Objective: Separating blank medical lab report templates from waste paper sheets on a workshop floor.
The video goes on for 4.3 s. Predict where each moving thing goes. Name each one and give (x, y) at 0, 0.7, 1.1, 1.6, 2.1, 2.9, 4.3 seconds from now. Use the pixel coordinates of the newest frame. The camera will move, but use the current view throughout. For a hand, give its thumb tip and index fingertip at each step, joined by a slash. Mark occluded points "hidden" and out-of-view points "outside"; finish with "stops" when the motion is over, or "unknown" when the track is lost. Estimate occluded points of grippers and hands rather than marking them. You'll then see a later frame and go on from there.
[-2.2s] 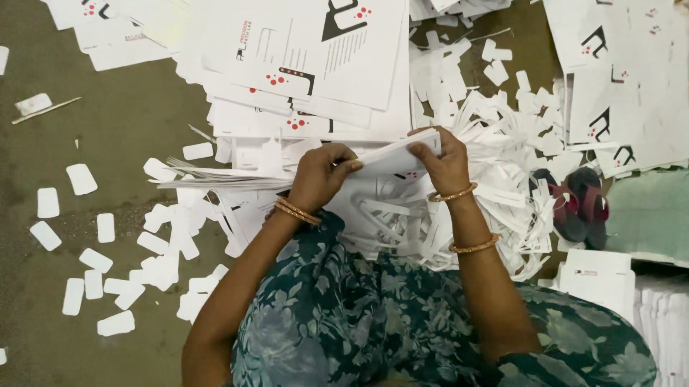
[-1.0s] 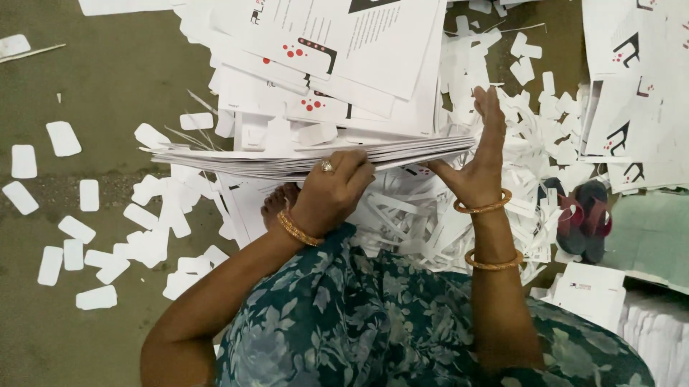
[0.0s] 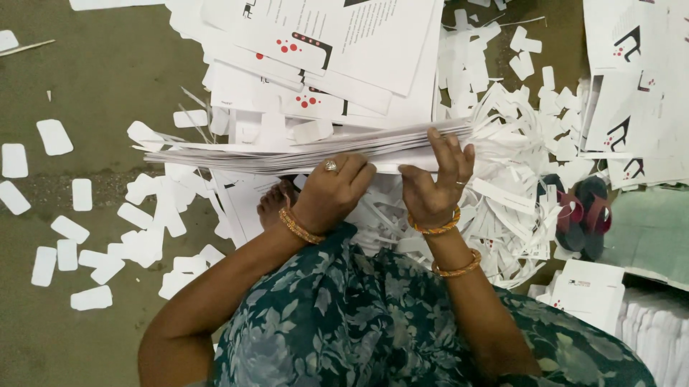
left hand: (364, 172)/(366, 165) (371, 160)/(366, 161) (365, 166)/(363, 162) (363, 166)/(377, 148) (367, 170)/(369, 163) (376, 179)/(369, 178) (364, 169)/(370, 152)
right hand: (401, 160)/(403, 169) (401, 156)/(408, 159) (430, 169)/(439, 164) (416, 173)/(414, 145) (412, 170)/(413, 159) (395, 175)/(402, 171) (409, 182)/(406, 142)

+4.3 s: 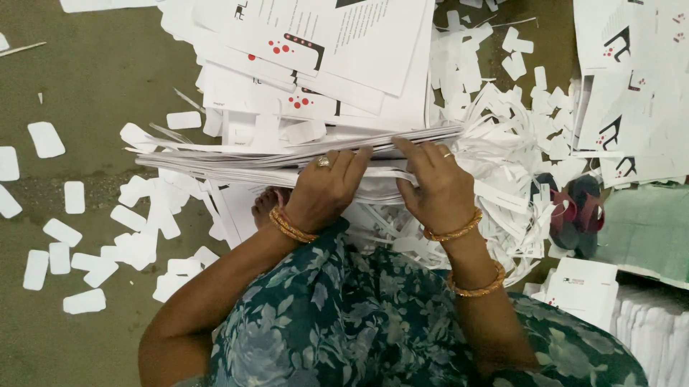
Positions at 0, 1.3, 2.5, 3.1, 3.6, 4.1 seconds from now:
left hand: (356, 168)/(361, 150) (372, 201)/(369, 195) (353, 165)/(353, 160) (362, 175)/(362, 167) (354, 164)/(358, 149) (343, 156)/(350, 146)
right hand: (401, 180)/(397, 139) (394, 201)/(390, 185) (405, 172)/(403, 168) (402, 167)/(403, 167) stops

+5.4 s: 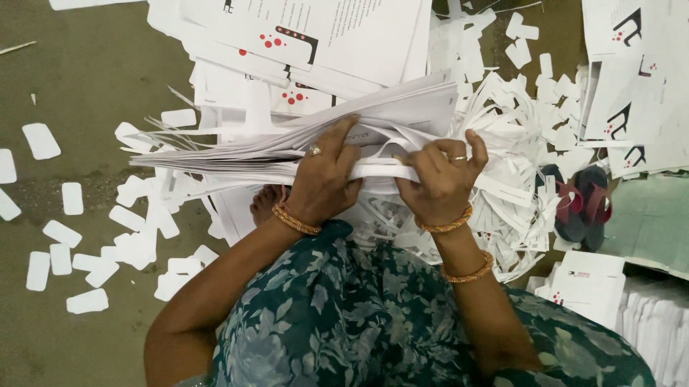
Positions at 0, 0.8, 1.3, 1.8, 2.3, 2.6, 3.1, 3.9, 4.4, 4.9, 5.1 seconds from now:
stack of printed lab report sheets: (299, 153) (297, 151) (299, 148) (296, 149) (302, 160) (299, 162) (303, 164) (303, 164) (305, 171) (313, 167) (316, 162)
left hand: (355, 172)/(353, 155) (353, 174)/(354, 146) (357, 157)/(359, 143) (361, 178)/(364, 146) (388, 205)/(418, 179) (385, 226)/(411, 203) (408, 232)/(417, 183) (418, 204)/(412, 137) (383, 221)/(362, 192) (304, 213)/(310, 194) (314, 204)/(327, 183)
right hand: (397, 157)/(409, 164) (392, 183)/(406, 173) (421, 157)/(429, 152) (404, 181)/(422, 168) (443, 143)/(451, 130) (421, 154)/(433, 131) (446, 159)/(445, 146) (456, 153)/(451, 146) (410, 180)/(398, 177) (353, 175)/(346, 156) (339, 176)/(327, 160)

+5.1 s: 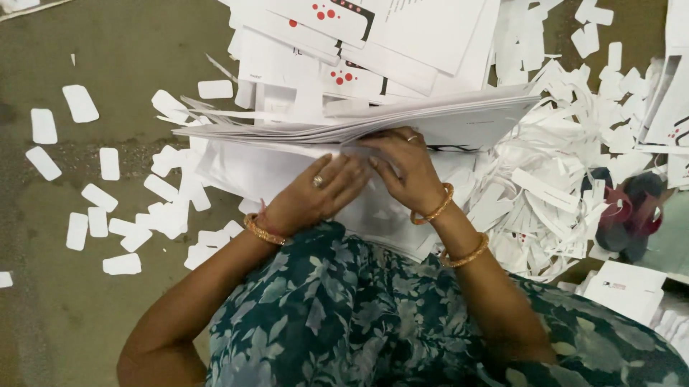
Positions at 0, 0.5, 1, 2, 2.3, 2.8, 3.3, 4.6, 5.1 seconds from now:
left hand: (345, 188)/(360, 169) (333, 146)/(338, 142) (335, 148)/(340, 148) (315, 137)/(308, 135) (317, 142)/(312, 136) (311, 138)/(308, 133) (288, 148)/(293, 145) (254, 137)/(256, 126) (260, 142)/(259, 140)
right hand: (372, 162)/(361, 144) (370, 158)/(362, 140) (361, 166)/(360, 137) (324, 140)/(331, 139) (324, 142)/(330, 140) (323, 146)/(329, 140) (339, 173)/(325, 170) (309, 164)/(311, 143) (301, 156)/(285, 134)

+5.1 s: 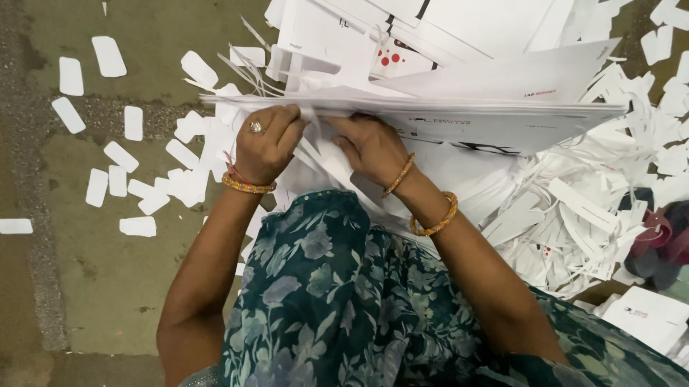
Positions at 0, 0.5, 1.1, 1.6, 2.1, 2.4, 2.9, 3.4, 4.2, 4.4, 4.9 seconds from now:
left hand: (297, 121)/(297, 119) (299, 111)/(303, 102) (303, 114)/(304, 107) (303, 130)/(307, 120) (306, 127)/(289, 100) (310, 131)/(292, 110) (328, 140)/(311, 115) (335, 150)/(317, 119) (339, 170)/(334, 138) (336, 165)/(333, 137) (330, 167)/(323, 139)
right hand: (338, 140)/(324, 116) (339, 135)/(323, 116) (340, 129)/(328, 115) (338, 131)/(330, 115) (331, 167)/(328, 127) (343, 158)/(354, 141) (346, 154)/(363, 140) (372, 209)/(374, 196) (405, 163)/(407, 144) (406, 168)/(409, 145) (443, 163)/(452, 147)

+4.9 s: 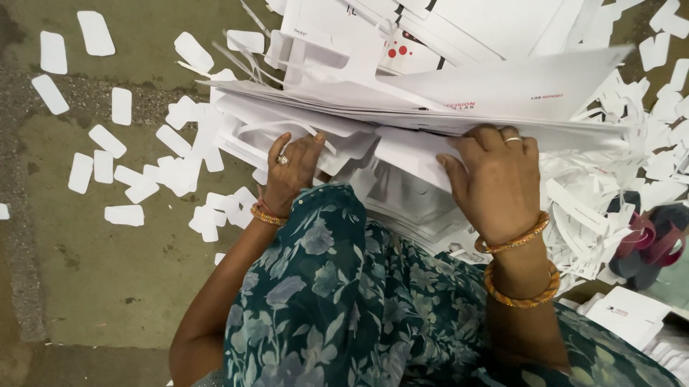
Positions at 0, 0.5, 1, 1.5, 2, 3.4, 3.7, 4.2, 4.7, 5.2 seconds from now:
stack of printed lab report sheets: (393, 127) (398, 127) (403, 121) (403, 121) (400, 121) (398, 120) (396, 119) (394, 123) (395, 142) (393, 121)
thin white waste paper strip: hidden hidden hidden hidden hidden (315, 102) (218, 82) (162, 48) hidden hidden
left hand: (324, 160)/(319, 131) (321, 174)/(319, 136) (323, 198)/(326, 119) (295, 140)/(299, 128) (291, 160)/(297, 159) (300, 115)/(297, 116) (249, 92)/(253, 92) (125, 128)/(72, 137) (263, 155)/(276, 137) (299, 170)/(299, 156)
right hand: (442, 160)/(451, 144) (433, 170)/(437, 122) (419, 145)/(425, 110) (357, 137)/(357, 117) (438, 119)/(462, 81) (333, 131)/(345, 129) (334, 129)/(347, 131) (335, 134)/(348, 134) (345, 177)/(335, 172) (398, 110)/(392, 86)

